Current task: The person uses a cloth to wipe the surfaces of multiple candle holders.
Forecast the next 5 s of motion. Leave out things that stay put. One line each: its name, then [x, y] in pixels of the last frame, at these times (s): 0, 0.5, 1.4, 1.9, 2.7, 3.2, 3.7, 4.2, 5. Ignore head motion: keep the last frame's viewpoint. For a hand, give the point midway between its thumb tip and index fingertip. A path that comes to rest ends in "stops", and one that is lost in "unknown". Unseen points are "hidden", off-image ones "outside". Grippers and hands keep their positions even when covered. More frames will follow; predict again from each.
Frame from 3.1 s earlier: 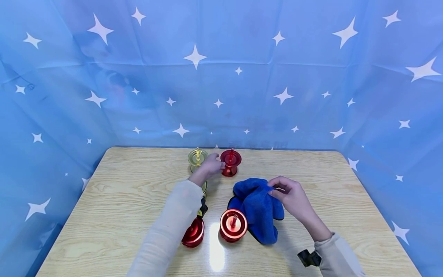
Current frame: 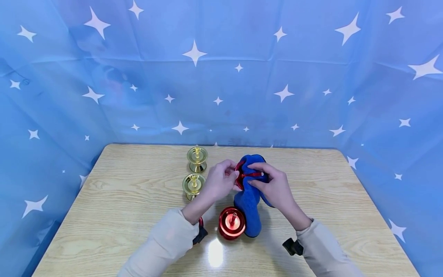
blue cleaning cloth: [251, 195] [253, 194] [258, 193] [251, 197] [256, 196] [274, 174] [256, 188] [253, 192] [251, 196]
left hand: [245, 171] [244, 173] [242, 167] [245, 171] [242, 171] [233, 164] [238, 168] stops
right hand: [254, 174] [256, 172] [267, 163] [254, 177] [262, 176] [291, 151] [261, 171] [259, 179] [257, 178]

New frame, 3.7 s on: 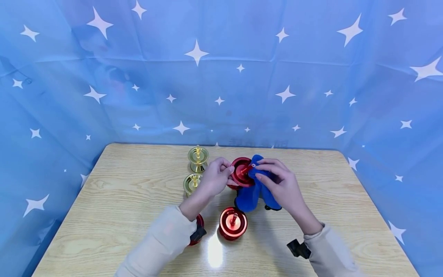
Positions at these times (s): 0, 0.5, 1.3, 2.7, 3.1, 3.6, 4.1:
red metal candle holder: [241, 172] [242, 174] [241, 171] [244, 172] [244, 180] [244, 182] [240, 172]
blue cleaning cloth: [258, 189] [254, 193] [252, 196] [255, 191] [258, 193] [259, 192] [251, 197]

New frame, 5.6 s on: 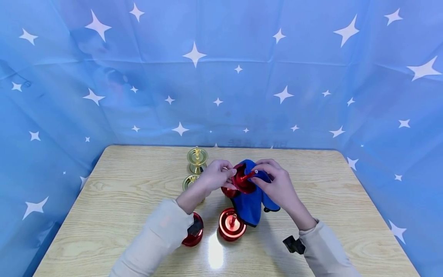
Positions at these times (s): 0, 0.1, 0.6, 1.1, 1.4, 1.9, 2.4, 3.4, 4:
red metal candle holder: [239, 180] [239, 177] [236, 164] [240, 165] [241, 165] [242, 168] [242, 172] stops
left hand: [242, 174] [241, 172] [235, 161] [239, 157] [240, 159] [249, 167] [248, 172] stops
right hand: [258, 176] [258, 176] [265, 175] [266, 172] [267, 171] [268, 167] [262, 173] [265, 175] [265, 176]

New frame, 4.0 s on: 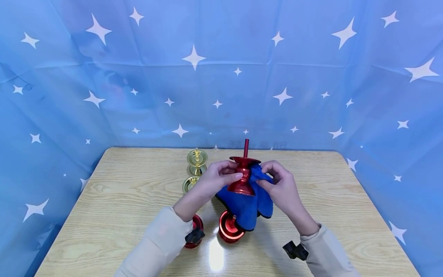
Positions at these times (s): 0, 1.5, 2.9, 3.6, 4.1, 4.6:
red metal candle holder: [243, 174] [238, 176] [243, 181] [233, 164] [233, 161] [227, 167]
blue cleaning cloth: [249, 199] [252, 199] [252, 204] [258, 202] stops
left hand: [248, 172] [246, 174] [243, 167] [230, 158] [232, 155] [226, 163]
right hand: [265, 177] [261, 179] [266, 179] [278, 186] [279, 189] [278, 191]

